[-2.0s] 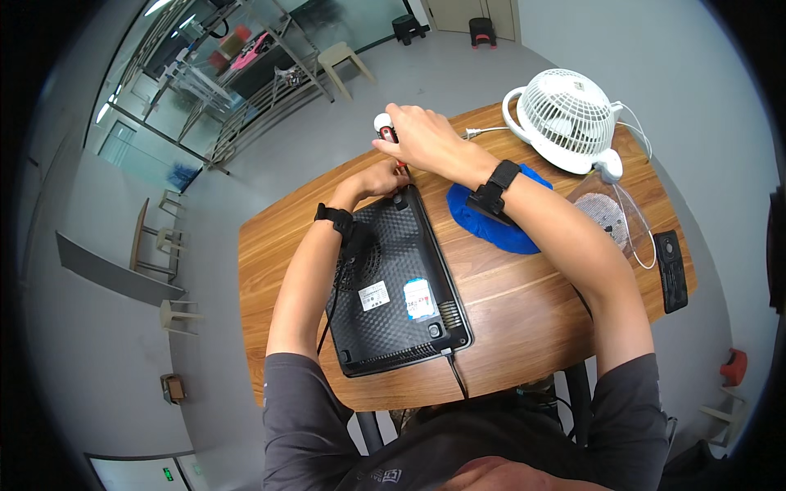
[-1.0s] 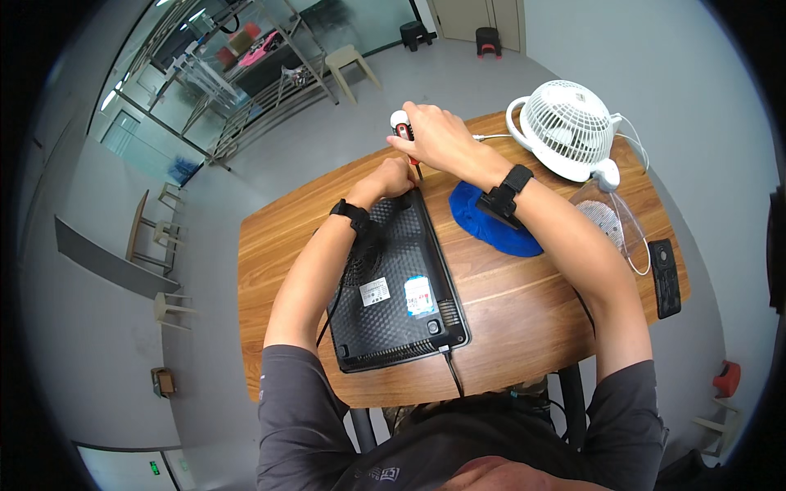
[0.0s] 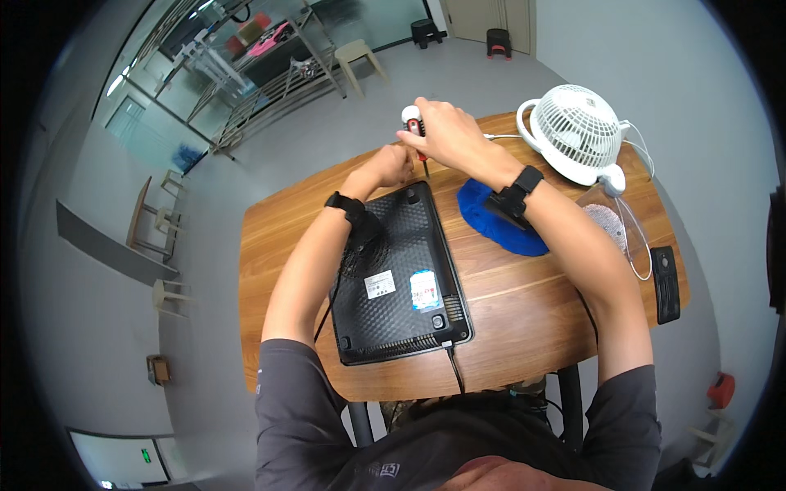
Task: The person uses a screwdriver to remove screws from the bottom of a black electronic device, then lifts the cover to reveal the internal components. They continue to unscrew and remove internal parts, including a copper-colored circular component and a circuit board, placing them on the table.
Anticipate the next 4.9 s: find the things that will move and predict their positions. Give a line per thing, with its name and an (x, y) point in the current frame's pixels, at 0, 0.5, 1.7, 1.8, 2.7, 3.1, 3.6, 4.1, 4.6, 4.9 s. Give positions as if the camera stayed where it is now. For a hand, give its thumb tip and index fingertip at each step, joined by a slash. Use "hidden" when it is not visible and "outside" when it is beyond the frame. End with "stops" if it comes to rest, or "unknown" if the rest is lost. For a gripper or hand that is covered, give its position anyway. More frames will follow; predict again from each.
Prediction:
red and black screwdriver with white cap: (416, 133) (350, 155) (316, 169) (312, 172) (294, 195) (300, 195) stops
left hand: (409, 166)/(404, 169) (281, 279)/(278, 282) (280, 272)/(282, 269) (288, 253)/(290, 244) (321, 222)/(328, 210) (323, 220)/(330, 212) (326, 216)/(329, 212) (284, 277)/(287, 271) (296, 331)/(296, 323) (295, 327)/(296, 322)
right hand: (401, 134)/(422, 116) (331, 152)/(357, 134) (299, 168)/(322, 149) (295, 170)/(317, 152) (284, 198)/(299, 180) (293, 198)/(301, 179) (290, 197)/(316, 181) (303, 195)/(301, 180) (291, 187)/(298, 178) (295, 190)/(294, 181)

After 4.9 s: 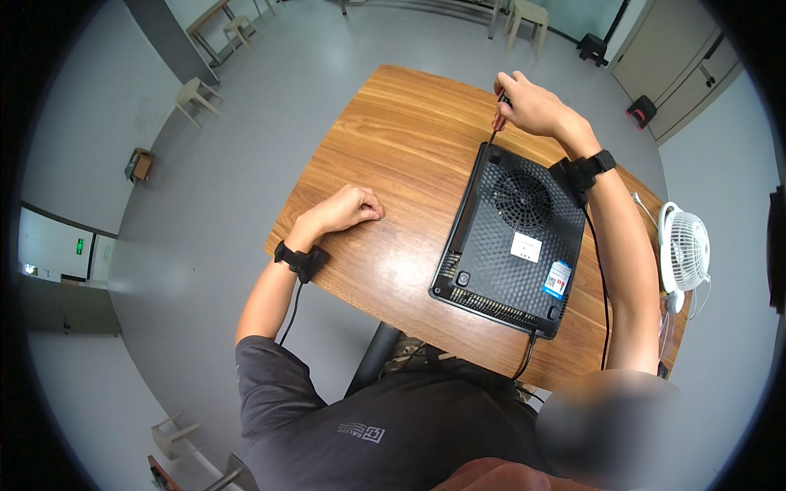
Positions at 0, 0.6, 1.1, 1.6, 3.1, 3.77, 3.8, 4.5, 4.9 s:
left hand: (377, 217)/(379, 212) (437, 137)/(440, 118) (502, 120)/(496, 113) (500, 129)/(496, 118) (508, 126)/(501, 116) (510, 134)/(505, 121) stops
right hand: (504, 102)/(504, 92) (495, 99)/(500, 91) (490, 93)/(509, 85) (497, 93)/(515, 85) (504, 91)/(516, 88) (503, 100)/(519, 92) (503, 101)/(518, 93) (508, 104)/(526, 96) (501, 102)/(524, 88)

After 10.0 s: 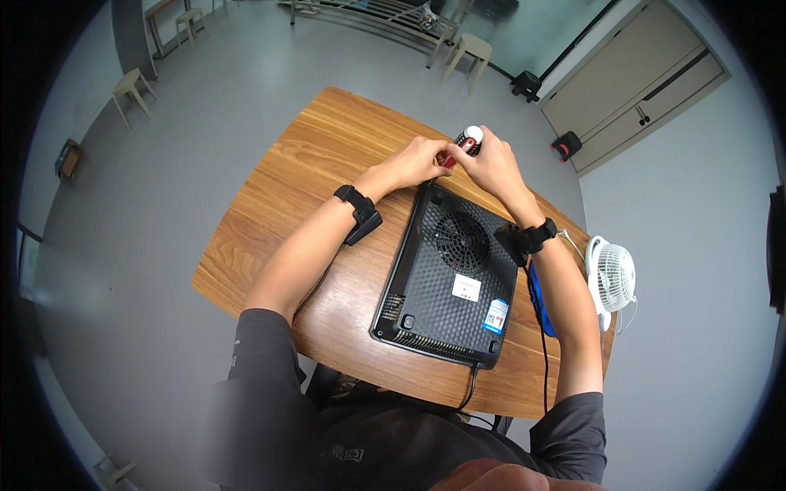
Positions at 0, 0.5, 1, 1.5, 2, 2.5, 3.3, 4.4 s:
red and black screwdriver with white cap: (457, 150) (454, 148) (460, 149) (501, 164) (544, 190) (534, 320) (573, 339) (567, 337)
left hand: (448, 173)/(448, 157) (449, 172)/(446, 155) (431, 180)/(427, 176) (430, 181)/(426, 178) (418, 174)/(413, 174) (317, 230)/(311, 232) (402, 220)/(389, 211) (421, 236)/(409, 204)
right hand: (455, 152)/(473, 145) (446, 148)/(469, 146) (455, 143)/(475, 144) (466, 147)/(485, 148) (475, 150)/(493, 150) (430, 180)/(441, 190) (544, 276)/(552, 286) (511, 264)/(519, 269)

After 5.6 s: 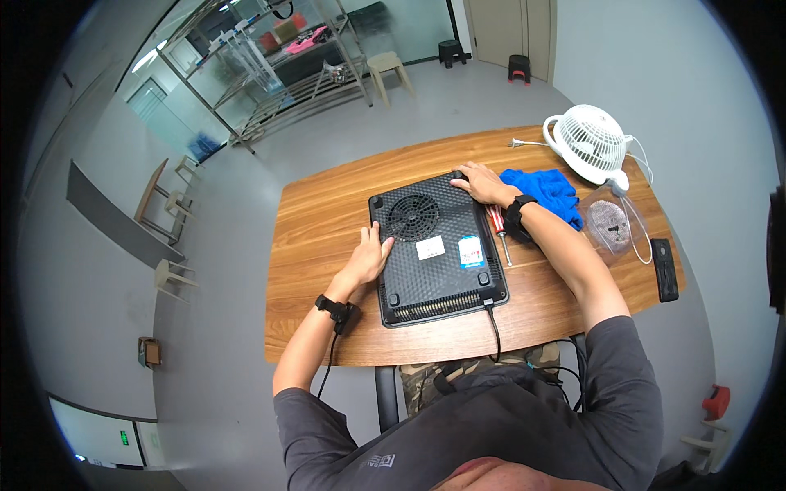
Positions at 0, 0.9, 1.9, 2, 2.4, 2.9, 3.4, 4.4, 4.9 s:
black induction cooker base with copper coil: (436, 248) (423, 241) (329, 240) (330, 242) (329, 239) (400, 234) (428, 244) stops
left hand: (390, 240)/(373, 223) (409, 193)/(384, 177) (314, 198)/(305, 188) (302, 205)/(298, 196) (280, 211)/(283, 200) (340, 222)/(352, 213) (371, 245)/(380, 241) (373, 238)/(364, 235) (375, 234)/(370, 235)
right hand: (450, 182)/(454, 169) (410, 152)/(416, 135) (376, 179)/(399, 191) (376, 199)/(401, 212) (373, 208)/(391, 216) (454, 187)/(464, 191) (472, 197)/(480, 197) (473, 200)/(481, 200) (479, 195)/(487, 197)

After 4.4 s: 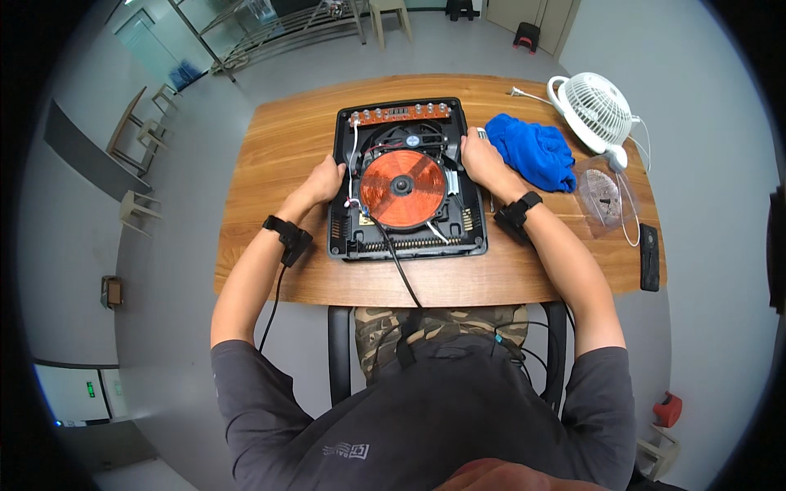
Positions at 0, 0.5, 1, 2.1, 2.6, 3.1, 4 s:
red and black screwdriver with white cap: (483, 135) (483, 135) (483, 135) (483, 135) (483, 135) (480, 167) (477, 110)
right hand: (461, 138)/(470, 140) (469, 133)/(476, 138) (470, 138)/(478, 140) (472, 150)/(477, 142) (467, 142)/(475, 147) (474, 139)/(494, 136) (476, 67)/(490, 55)

